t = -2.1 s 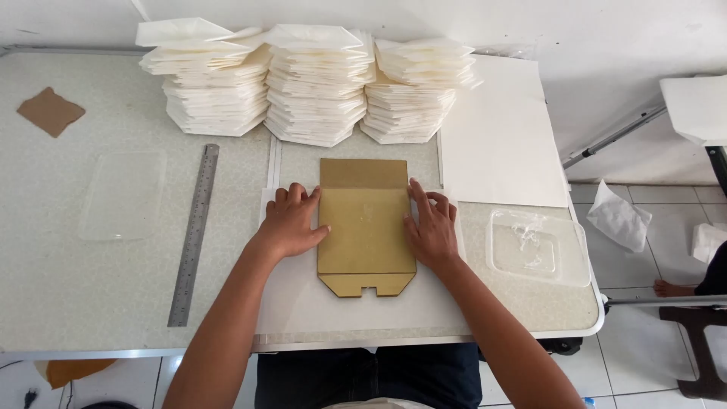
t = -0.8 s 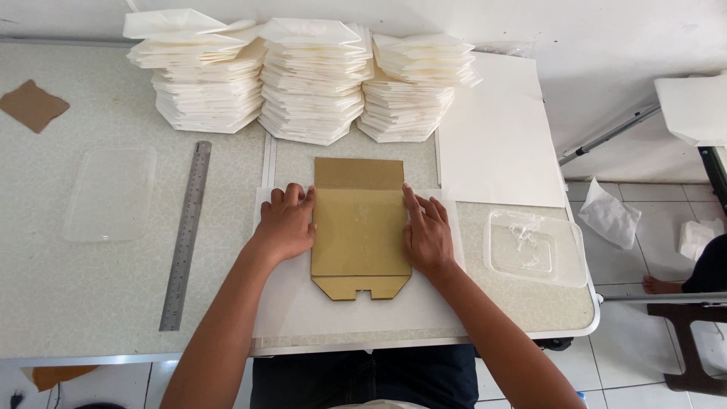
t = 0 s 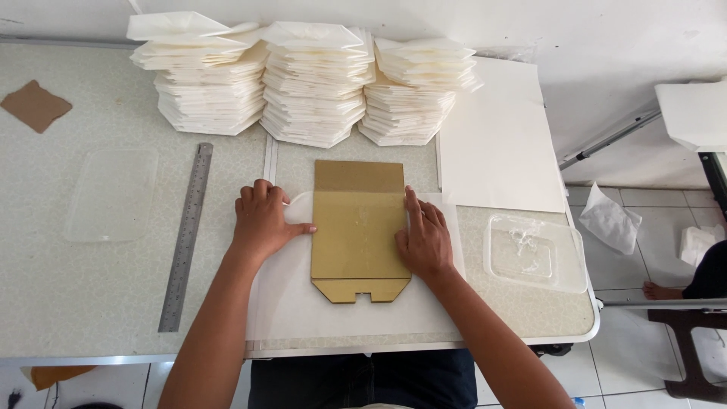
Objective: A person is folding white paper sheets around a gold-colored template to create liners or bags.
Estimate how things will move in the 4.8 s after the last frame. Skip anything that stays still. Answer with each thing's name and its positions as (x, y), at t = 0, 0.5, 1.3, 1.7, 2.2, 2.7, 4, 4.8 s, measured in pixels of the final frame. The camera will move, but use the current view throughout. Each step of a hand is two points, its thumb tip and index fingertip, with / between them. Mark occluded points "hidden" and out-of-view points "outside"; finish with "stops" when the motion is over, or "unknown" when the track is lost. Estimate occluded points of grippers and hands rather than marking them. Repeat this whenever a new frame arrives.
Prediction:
white paper sheet: (356, 270) (365, 270) (372, 264) stops
gold template board: (360, 231) (361, 232) (373, 229) (374, 230) (373, 230) (371, 229) (370, 226) (356, 175)
left hand: (316, 231)/(282, 205) (288, 221)/(283, 216) (367, 228)/(365, 222) (379, 226)/(355, 191) (371, 225)/(360, 193) (368, 226)/(359, 194) (367, 228)/(360, 197) (365, 232)/(359, 201)
right hand: (407, 229)/(409, 188) (409, 230)/(409, 189) (409, 229)/(406, 190) (409, 228)/(404, 189) (419, 238)/(408, 192) (415, 237)/(400, 193) (368, 304)/(373, 224) (392, 246)/(415, 201)

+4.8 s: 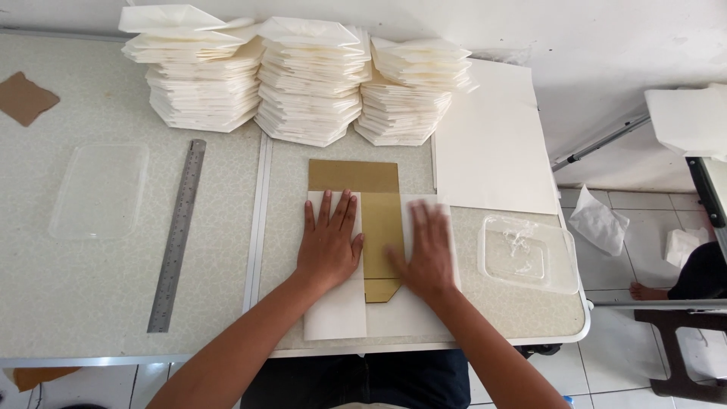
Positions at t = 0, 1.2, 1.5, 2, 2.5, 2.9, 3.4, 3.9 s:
right hand: (387, 247)/(410, 202) (432, 253)/(494, 214) (444, 245)/(468, 204) (352, 242)/(338, 197) (366, 241)/(377, 187) (359, 240)/(351, 197) (357, 235)/(349, 197) (361, 250)/(361, 197)

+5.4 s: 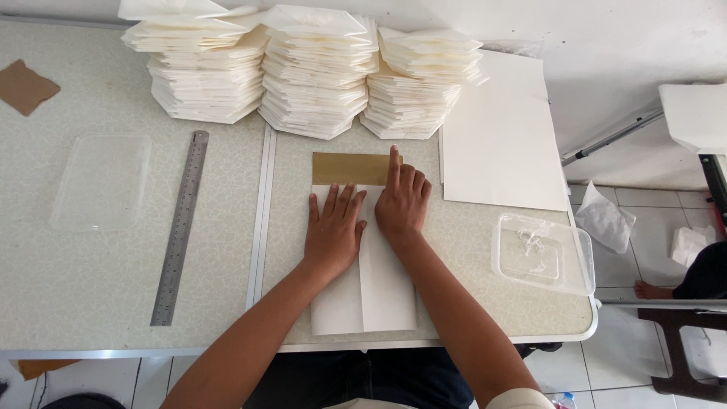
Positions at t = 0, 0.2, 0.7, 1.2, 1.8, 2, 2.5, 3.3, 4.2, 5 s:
left hand: (362, 221)/(362, 194) (361, 219)/(369, 199) (362, 226)/(370, 199) (356, 246)/(354, 215) (363, 283)/(359, 248) (350, 275)/(350, 242) (366, 230)/(372, 208) (363, 231)/(361, 199) (365, 245)/(349, 235) (346, 235)/(355, 221)
right hand: (394, 186)/(394, 151) (391, 193)/(391, 156) (381, 249)/(381, 214) (374, 229)/(371, 195) (374, 230)/(370, 197) (375, 231)/(370, 198) (380, 235)/(371, 203) (362, 264)/(371, 223) (375, 293)/(375, 250) (359, 220)/(365, 185)

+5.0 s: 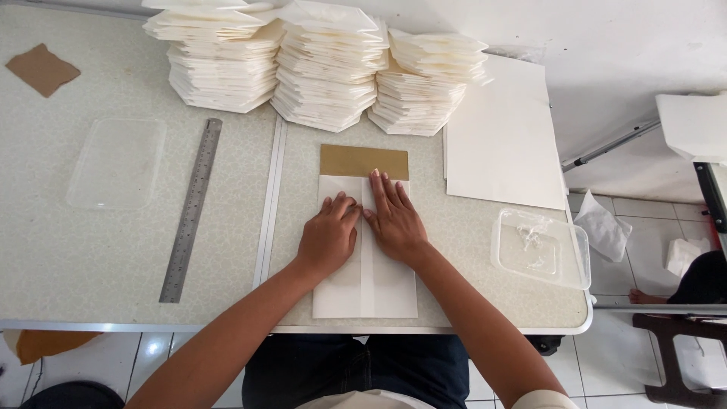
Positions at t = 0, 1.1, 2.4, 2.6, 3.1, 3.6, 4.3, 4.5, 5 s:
left hand: (351, 223)/(360, 210) (354, 248)/(349, 215) (365, 211)/(361, 183) (362, 212)/(360, 183) (361, 214)/(359, 183) (362, 212)/(360, 183) (362, 213)/(360, 183) (361, 212)/(360, 184) (368, 224)/(360, 184)
right hand: (364, 210)/(371, 177) (336, 183)/(347, 151) (401, 176)/(399, 160) (418, 204)/(430, 184) (522, 231)/(550, 227) (492, 226)/(535, 232) (489, 231)/(524, 226) (492, 233)/(522, 223) (433, 233)/(443, 197)

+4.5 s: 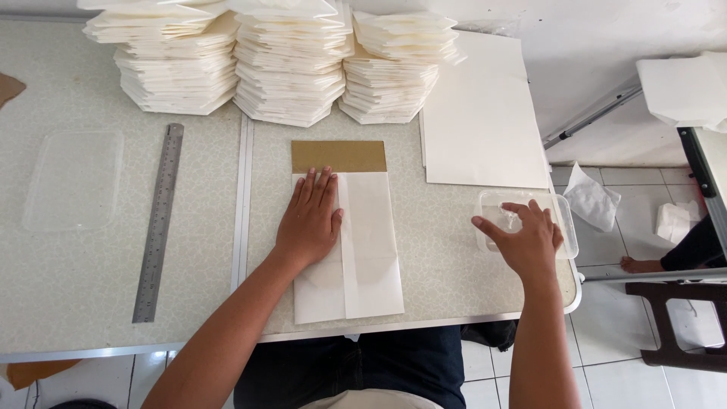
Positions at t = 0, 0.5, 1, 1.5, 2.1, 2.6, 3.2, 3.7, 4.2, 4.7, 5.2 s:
left hand: (338, 210)/(335, 180) (346, 221)/(335, 180) (345, 223)/(334, 180) (362, 236)/(330, 177) (363, 238)/(330, 176) (359, 236)/(329, 175) (360, 239)/(328, 175) (363, 240)/(327, 175) (361, 242)/(326, 174) (356, 239)/(325, 173) (349, 225)/(330, 187)
right hand: (473, 219)/(504, 206) (411, 227)/(418, 188) (371, 181)/(364, 143) (357, 208)/(349, 190) (361, 194)/(342, 173) (356, 195)/(344, 174) (360, 220)/(346, 198) (367, 210)/(345, 180) (353, 187)/(340, 160) (350, 233)/(343, 207) (353, 212)/(345, 180)

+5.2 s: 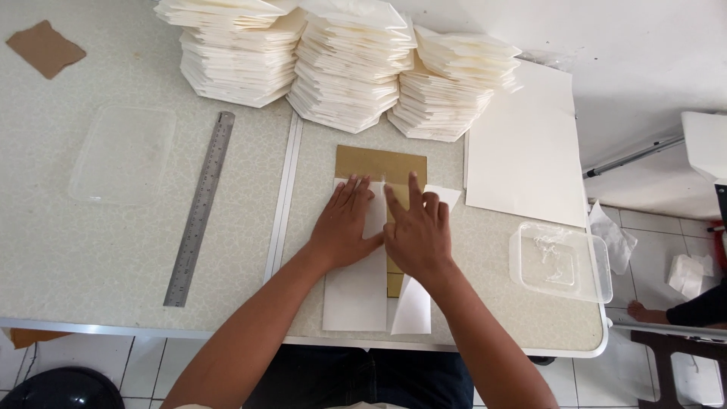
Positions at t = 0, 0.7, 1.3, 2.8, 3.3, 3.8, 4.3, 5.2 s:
white paper sheet: (381, 256) (381, 256) (389, 252) (388, 243) stops
left hand: (388, 237)/(372, 196) (368, 226)/(367, 193) (369, 219)/(366, 194) (365, 207)/(364, 187) (365, 207)/(364, 185) stops
right hand: (395, 225)/(388, 191) (426, 229)/(471, 177) (381, 310)/(389, 269) (361, 222)/(377, 192) (365, 247)/(381, 208) (349, 348)/(378, 281) (340, 316)/(385, 260) (378, 341)/(396, 306)

